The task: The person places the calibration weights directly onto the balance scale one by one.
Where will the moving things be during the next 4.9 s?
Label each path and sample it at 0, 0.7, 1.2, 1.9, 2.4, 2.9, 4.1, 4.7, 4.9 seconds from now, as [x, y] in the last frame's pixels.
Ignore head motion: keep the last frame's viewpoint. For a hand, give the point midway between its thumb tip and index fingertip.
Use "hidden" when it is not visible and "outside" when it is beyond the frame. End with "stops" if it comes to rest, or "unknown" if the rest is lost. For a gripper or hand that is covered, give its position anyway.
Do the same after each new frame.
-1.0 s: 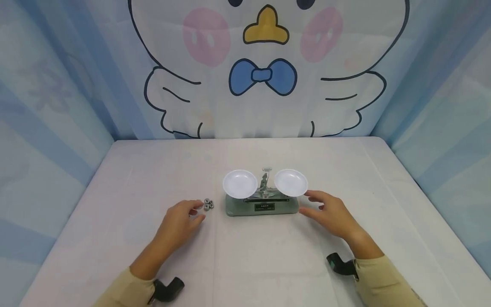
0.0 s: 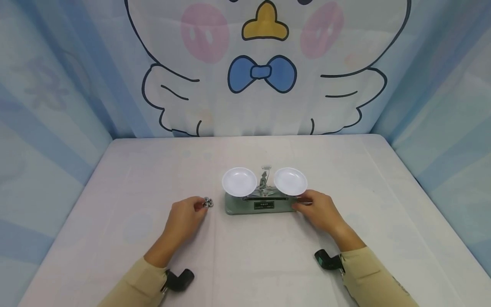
medium silver calibration weight: [206, 205] [207, 205] [207, 206] [208, 198] [227, 180] [236, 174] [238, 177] stops
left hand: [208, 206] [209, 209] [210, 210] [213, 198] [230, 181] [239, 175] [240, 174] [225, 175] [219, 179]

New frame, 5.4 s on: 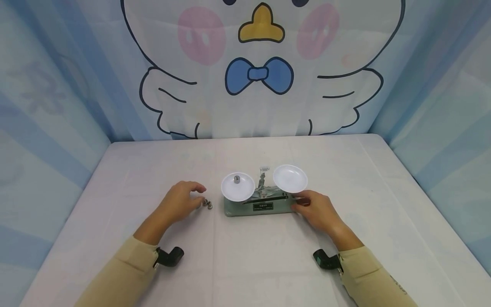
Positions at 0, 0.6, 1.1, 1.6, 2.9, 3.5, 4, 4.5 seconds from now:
medium silver calibration weight: [205, 202] [205, 202] [205, 201] [205, 198] [226, 181] [230, 181] stops
left hand: [207, 194] [208, 200] [209, 201] [207, 197] [229, 182] [234, 181] stops

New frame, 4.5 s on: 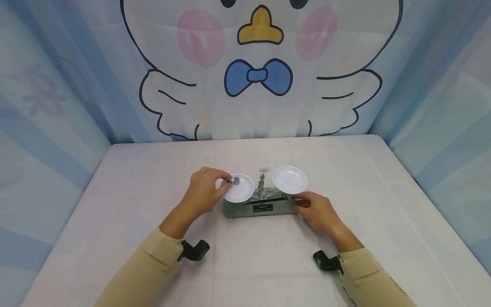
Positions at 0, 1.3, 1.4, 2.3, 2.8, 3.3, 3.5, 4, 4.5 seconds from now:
small silver calibration weight: [210, 208] [210, 208] [210, 208] [210, 208] [210, 209] [210, 210] [210, 210] [209, 205] [214, 195]
left hand: [234, 181] [211, 200] [212, 202] [214, 208] [213, 210] [212, 212] [212, 212] [212, 206] [216, 196]

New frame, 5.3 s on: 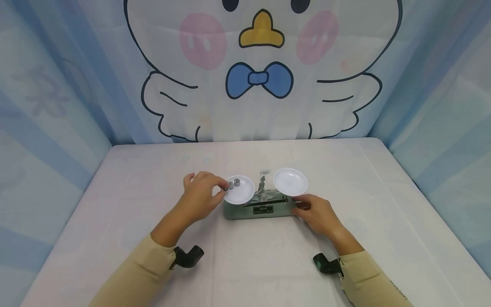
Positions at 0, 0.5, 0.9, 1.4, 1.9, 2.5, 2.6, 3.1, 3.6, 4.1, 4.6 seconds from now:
tiny silver calibration weight: [210, 206] [210, 206] [210, 206] [210, 206] [210, 206] [210, 206] [210, 206] [210, 203] [210, 197] [214, 190] [223, 186]
left hand: [229, 190] [231, 190] [231, 188] [227, 188] [215, 193] [215, 202] [214, 203] [213, 204] [213, 197] [217, 190] [226, 186]

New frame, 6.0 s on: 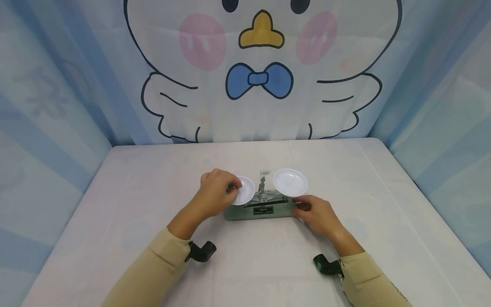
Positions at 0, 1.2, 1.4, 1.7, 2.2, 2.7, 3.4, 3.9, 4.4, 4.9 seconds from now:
large silver calibration weight: hidden hidden hidden hidden [196, 205] [196, 205] [197, 206] [198, 206] [201, 206] [210, 196]
left hand: [241, 189] [238, 186] [232, 185] [218, 187] [203, 196] [201, 202] [202, 205] [202, 207] [206, 205] [213, 195]

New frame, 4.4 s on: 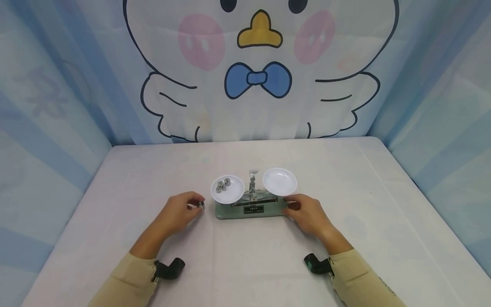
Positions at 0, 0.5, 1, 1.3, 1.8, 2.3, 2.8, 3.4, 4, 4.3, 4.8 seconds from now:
large silver calibration weight: [200, 205] [209, 194] [220, 184] [232, 177] [254, 173] [273, 173] [279, 177] stops
left hand: [205, 203] [213, 194] [223, 183] [235, 177] [258, 173] [276, 173] [283, 176] stops

